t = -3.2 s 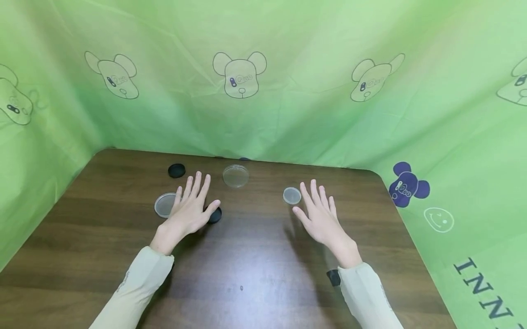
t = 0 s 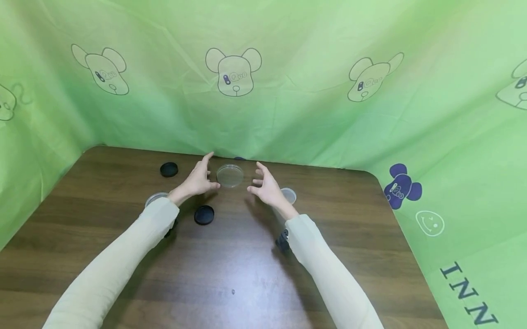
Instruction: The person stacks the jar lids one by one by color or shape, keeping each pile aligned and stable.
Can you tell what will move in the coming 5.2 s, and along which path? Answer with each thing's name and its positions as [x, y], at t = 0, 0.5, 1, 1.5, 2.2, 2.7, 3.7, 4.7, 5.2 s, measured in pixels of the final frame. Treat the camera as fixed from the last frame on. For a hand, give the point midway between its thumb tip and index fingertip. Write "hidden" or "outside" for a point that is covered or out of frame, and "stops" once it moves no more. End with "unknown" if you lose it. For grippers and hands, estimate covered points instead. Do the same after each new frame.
large clear plastic lid: [230, 175] [230, 175] [230, 175] [233, 178] [233, 178] [233, 178] [234, 177] [239, 179] [245, 185]
left hand: [230, 168] [232, 169] [236, 170] [240, 173] [242, 177] [242, 178] [242, 178] [247, 179] [253, 185]
right hand: [267, 175] [264, 170] [259, 170] [257, 174] [253, 176] [252, 177] [254, 176] [259, 178] [265, 184]

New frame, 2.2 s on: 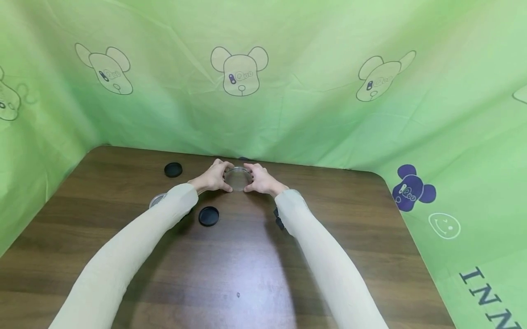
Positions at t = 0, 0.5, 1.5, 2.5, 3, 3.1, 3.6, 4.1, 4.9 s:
large clear plastic lid: [238, 179] [238, 179] [239, 178] [244, 180] [250, 186] [251, 187] [255, 191] [260, 195] [269, 208]
left hand: [247, 178] [247, 178] [247, 179] [252, 180] [258, 186] [260, 186] [264, 190] [267, 195] [277, 207]
right hand: [258, 177] [257, 178] [259, 177] [265, 179] [271, 185] [272, 186] [275, 190] [280, 194] [290, 207]

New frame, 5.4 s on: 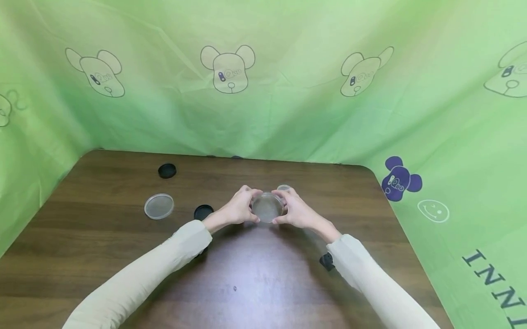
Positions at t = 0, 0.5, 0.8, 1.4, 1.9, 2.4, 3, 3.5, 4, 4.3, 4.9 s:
large clear plastic lid: [267, 207] [272, 213] [275, 216] [284, 219] [292, 223] stops
left hand: [275, 206] [279, 212] [283, 214] [292, 218] [299, 222] [299, 224] [299, 224] [299, 223] stops
right hand: [287, 206] [291, 211] [294, 213] [304, 217] [311, 222] [311, 224] [311, 224] [310, 224] [312, 222] [313, 221] [316, 211]

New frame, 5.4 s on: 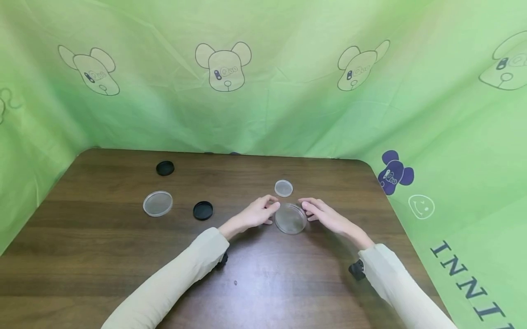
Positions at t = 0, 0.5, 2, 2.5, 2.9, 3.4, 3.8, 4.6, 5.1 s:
left hand: [294, 203] [289, 201] [222, 188] [190, 185] [164, 185] [152, 192] [158, 195] [164, 199] [167, 202]
right hand: [315, 203] [315, 199] [282, 199] [249, 197] [235, 198] [215, 199] [196, 197] [182, 199] [182, 199]

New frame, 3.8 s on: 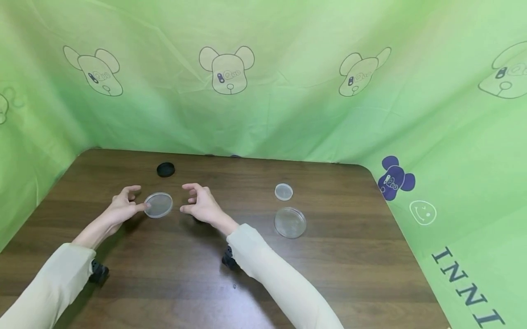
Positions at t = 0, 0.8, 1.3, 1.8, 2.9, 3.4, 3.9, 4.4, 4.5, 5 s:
left hand: [159, 195] [164, 200] [167, 202] [170, 205] stops
right hand: [196, 198] [182, 200] [182, 201] [180, 204] [181, 206] [179, 207] [181, 204] [179, 205] [181, 204] [184, 203]

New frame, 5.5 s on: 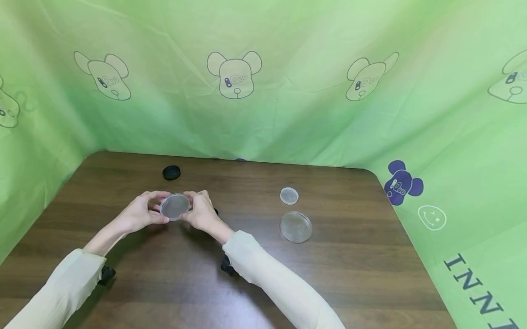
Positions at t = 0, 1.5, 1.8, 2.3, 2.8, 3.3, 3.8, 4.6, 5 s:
medium frosted plastic lid: [175, 207] [201, 207] [206, 208] [216, 208] [225, 207] [233, 210] [239, 211] [250, 212] [259, 211]
left hand: [183, 208] [209, 207] [215, 209] [224, 209] [232, 208] [240, 211] [247, 212] [259, 212] [267, 212]
right hand: [196, 205] [222, 205] [228, 208] [237, 208] [246, 206] [253, 209] [259, 210] [272, 211] [281, 211]

